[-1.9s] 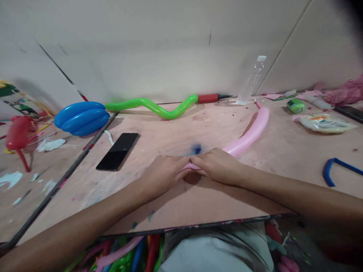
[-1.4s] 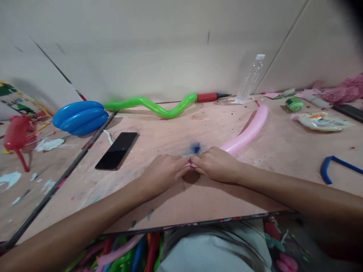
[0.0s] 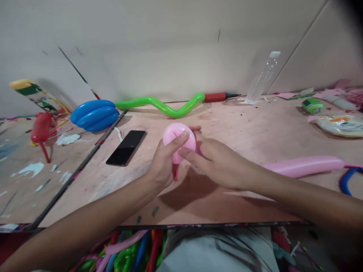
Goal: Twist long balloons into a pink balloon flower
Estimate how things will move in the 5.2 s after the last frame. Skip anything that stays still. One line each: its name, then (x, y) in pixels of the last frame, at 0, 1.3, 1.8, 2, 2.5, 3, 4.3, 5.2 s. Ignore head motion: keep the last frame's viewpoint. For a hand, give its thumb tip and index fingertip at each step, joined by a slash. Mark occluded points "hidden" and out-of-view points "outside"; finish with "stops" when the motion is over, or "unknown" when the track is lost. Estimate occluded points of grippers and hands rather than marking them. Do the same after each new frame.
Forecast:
long pink balloon: (269, 169) (180, 213) (211, 211) (190, 213) (129, 234) (157, 227) (182, 205) (175, 218)
right hand: (182, 151)/(186, 159) (190, 139)/(163, 133) (203, 130)/(203, 134) (204, 125)/(205, 124) (224, 178)/(215, 178) (212, 159)/(208, 154) (201, 172)/(187, 145) (205, 175)/(193, 175)

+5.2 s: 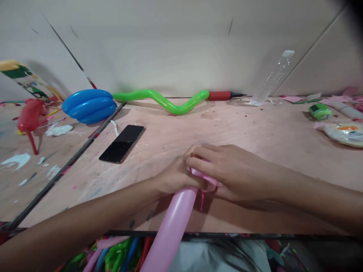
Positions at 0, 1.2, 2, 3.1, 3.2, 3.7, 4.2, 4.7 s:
long pink balloon: (172, 227) (167, 230) (171, 223) (170, 216) (171, 216) (171, 218) stops
left hand: (219, 188)/(215, 174) (209, 182)/(206, 166) (216, 169)/(221, 148) (220, 167)/(212, 148) (220, 165)/(214, 151) (219, 163)/(214, 166) (220, 173)/(212, 163) (222, 174)/(217, 176)
right hand: (207, 179)/(194, 178) (223, 174)/(213, 172) (207, 165)/(192, 153) (216, 163)/(204, 140) (217, 172)/(208, 136) (217, 172)/(206, 159) (216, 178)/(203, 151) (226, 175)/(216, 170)

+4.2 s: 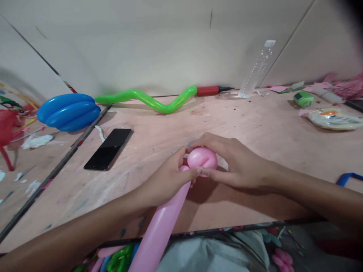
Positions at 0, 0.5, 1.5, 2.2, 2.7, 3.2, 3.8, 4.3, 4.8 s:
long pink balloon: (161, 225) (161, 223) (151, 227) (161, 230) (162, 234) outside (155, 230) (156, 223) (159, 229)
left hand: (208, 169)/(201, 161) (209, 171)/(206, 172) (210, 178)/(208, 164) (213, 183)/(205, 163) (213, 192)/(204, 163) unknown
right hand: (205, 175)/(190, 150) (214, 171)/(203, 167) (211, 165)/(210, 162) (210, 174)/(189, 160) (200, 180)/(210, 187) (225, 209)/(238, 221) (210, 170)/(201, 166) (202, 160)/(195, 150) (203, 181)/(206, 170)

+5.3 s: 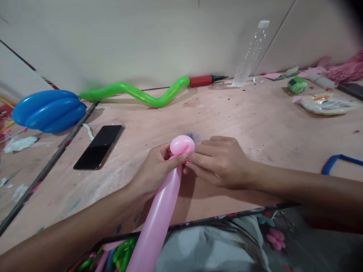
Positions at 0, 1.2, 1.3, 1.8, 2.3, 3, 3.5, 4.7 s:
long pink balloon: (158, 221) (163, 225) (163, 226) (160, 227) (157, 227) (159, 224) (164, 216) (165, 226)
left hand: (194, 156)/(188, 159) (194, 162)/(196, 153) (193, 161)/(197, 152) (183, 154)/(192, 157) (187, 157)/(193, 162) (185, 156)/(192, 149) (183, 142)/(185, 151) (193, 153)/(193, 154)
right hand: (189, 163)/(194, 164) (196, 157)/(190, 147) (196, 156)/(191, 147) (194, 155)/(186, 147) (190, 156)/(188, 154) (189, 156)/(189, 157) (194, 163)/(192, 167) (195, 157)/(193, 157)

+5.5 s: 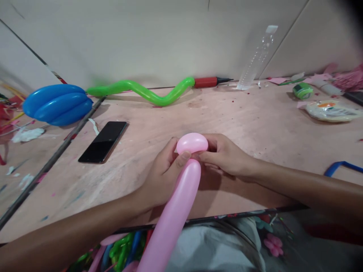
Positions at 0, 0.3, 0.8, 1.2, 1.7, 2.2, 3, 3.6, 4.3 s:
long pink balloon: (170, 221) (179, 221) (173, 223) (170, 218) (163, 218) (167, 221) (172, 218) (176, 219) (163, 217)
left hand: (192, 147)/(194, 148) (196, 153)/(187, 160) (197, 157)/(186, 147) (190, 147)/(180, 140) (191, 145)/(185, 144) (193, 152)/(194, 147) (199, 157)/(197, 149) (198, 153)/(195, 154) (195, 151)/(196, 149)
right hand: (194, 157)/(193, 158) (202, 148)/(197, 148) (200, 159)/(193, 156) (194, 160)/(183, 153) (197, 155)/(194, 158) (192, 156)/(193, 143) (202, 159)/(189, 148) (196, 152)/(199, 153) (195, 179)/(179, 148)

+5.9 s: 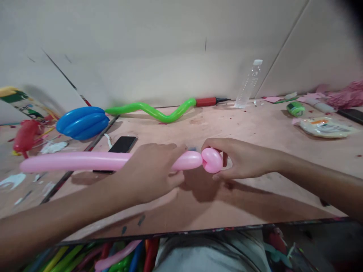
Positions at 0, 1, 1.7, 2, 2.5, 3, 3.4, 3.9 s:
long pink balloon: (118, 162) (135, 167) (139, 169) (136, 166) (140, 165) (138, 167) (137, 166) (141, 166)
left hand: (183, 171)/(181, 164) (180, 170)/(181, 163) (188, 176)/(183, 174) (185, 175)/(182, 177) (189, 170)/(187, 161) (185, 174)/(182, 170) (182, 174)/(184, 174) (189, 175)/(181, 172)
right hand: (220, 174)/(204, 160) (196, 169)/(192, 161) (189, 178)/(194, 172) (189, 176)/(194, 175) (195, 171)/(201, 165) (191, 175)/(193, 170) (192, 174)/(192, 175) (191, 177)/(197, 169)

